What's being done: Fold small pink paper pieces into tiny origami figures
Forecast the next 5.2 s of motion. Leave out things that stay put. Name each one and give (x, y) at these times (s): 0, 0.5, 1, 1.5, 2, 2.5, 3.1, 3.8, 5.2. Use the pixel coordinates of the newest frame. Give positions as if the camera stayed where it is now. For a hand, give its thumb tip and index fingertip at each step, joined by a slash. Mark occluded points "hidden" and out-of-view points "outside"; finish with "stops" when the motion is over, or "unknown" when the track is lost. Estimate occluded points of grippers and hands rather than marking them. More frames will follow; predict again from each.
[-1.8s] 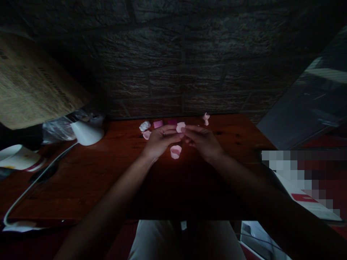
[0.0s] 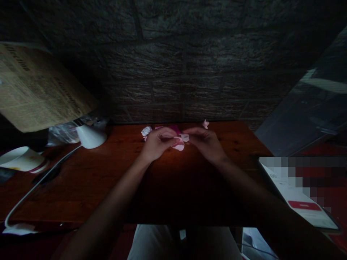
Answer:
pale pink folded paper piece: (185, 137) (184, 139) (183, 140) (181, 139) (177, 137) (176, 137) (176, 136) (178, 137) (185, 137)
left hand: (182, 141)/(176, 138) (182, 139)/(175, 135) (178, 137)/(177, 135) (177, 136)/(177, 132) (175, 134)/(175, 131) (175, 136)/(174, 130) (175, 133)/(176, 129) (174, 133)/(176, 133) (184, 141)/(184, 131)
right hand: (184, 137)/(182, 134) (183, 138)/(181, 135) (184, 139)/(181, 138) (186, 137)/(179, 137) (182, 139)/(177, 134) (181, 141)/(176, 137) (182, 140)/(176, 136) (177, 143)/(175, 132) (190, 135)/(181, 132)

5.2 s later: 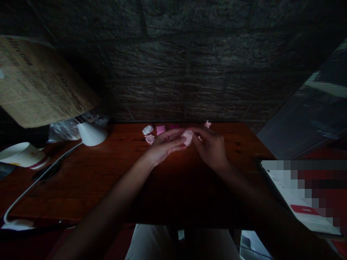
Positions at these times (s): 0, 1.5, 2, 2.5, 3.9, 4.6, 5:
right hand: (192, 135)/(183, 132) (189, 132)/(191, 120) (190, 130)/(190, 126) (189, 132)/(189, 128) stops

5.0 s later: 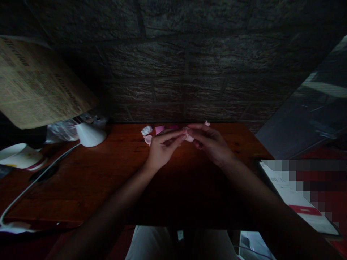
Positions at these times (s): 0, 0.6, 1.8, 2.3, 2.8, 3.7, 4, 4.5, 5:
left hand: (185, 138)/(188, 132) (186, 136)/(185, 130) (185, 134)/(182, 128) (187, 139)/(183, 125) (184, 139)/(188, 129) (185, 135)/(186, 128) (184, 137)/(186, 132) (183, 137)/(184, 130) (182, 137)/(183, 130)
right hand: (187, 131)/(187, 128) (186, 131)/(187, 128) (185, 135)/(188, 124) (188, 132)/(190, 123) (187, 131)/(187, 130) (190, 130)/(189, 126) (187, 134)/(185, 129) (184, 137)/(186, 129) (186, 138)/(184, 131)

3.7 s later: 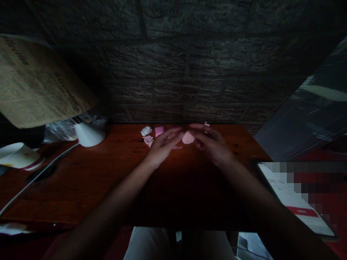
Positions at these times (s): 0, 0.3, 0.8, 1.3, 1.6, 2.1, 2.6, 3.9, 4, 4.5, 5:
pale pink folded paper piece: (188, 137) (186, 142) (184, 140) (184, 141) (185, 142) (184, 141) (186, 140) (185, 144) stops
right hand: (190, 131)/(189, 127) (187, 135)/(185, 130) (184, 138)/(186, 130) (186, 139)/(184, 132) (185, 142)/(183, 133) (184, 149)/(181, 132) (186, 146)/(183, 131) (187, 143)/(183, 131) (187, 144)/(183, 131) (187, 142)/(183, 132) (188, 139)/(184, 131)

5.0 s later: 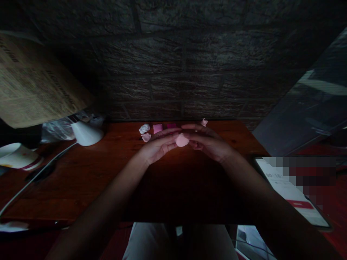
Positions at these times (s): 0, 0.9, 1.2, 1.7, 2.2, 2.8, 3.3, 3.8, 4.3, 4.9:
left hand: (179, 136)/(181, 129) (178, 133)/(178, 131) (178, 141)/(179, 136) (175, 131)/(175, 128) (178, 134)/(179, 131) (180, 140)/(181, 127) (182, 140)/(182, 131) (183, 138)/(183, 131) (180, 135)/(181, 130) (181, 134)/(179, 130)
right hand: (185, 136)/(181, 128) (186, 137)/(181, 126) (186, 139)/(181, 128) (182, 142)/(179, 130) (181, 142)/(176, 136) (180, 145)/(177, 140) (178, 147)/(181, 145) (178, 145)/(185, 144) (180, 141)/(178, 139) (177, 141)/(180, 135)

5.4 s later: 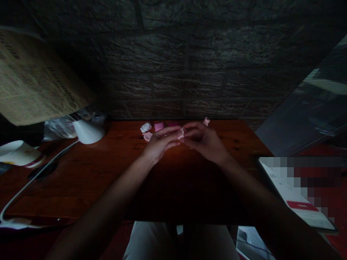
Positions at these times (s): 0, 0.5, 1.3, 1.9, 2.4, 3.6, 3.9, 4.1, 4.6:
right hand: (179, 141)/(183, 130) (180, 137)/(183, 130) (180, 141)/(180, 132) (180, 140)/(179, 132) (182, 138)/(181, 137) (180, 139)/(181, 138) (180, 137)/(182, 134) (180, 137)/(181, 131) (182, 135)/(180, 135)

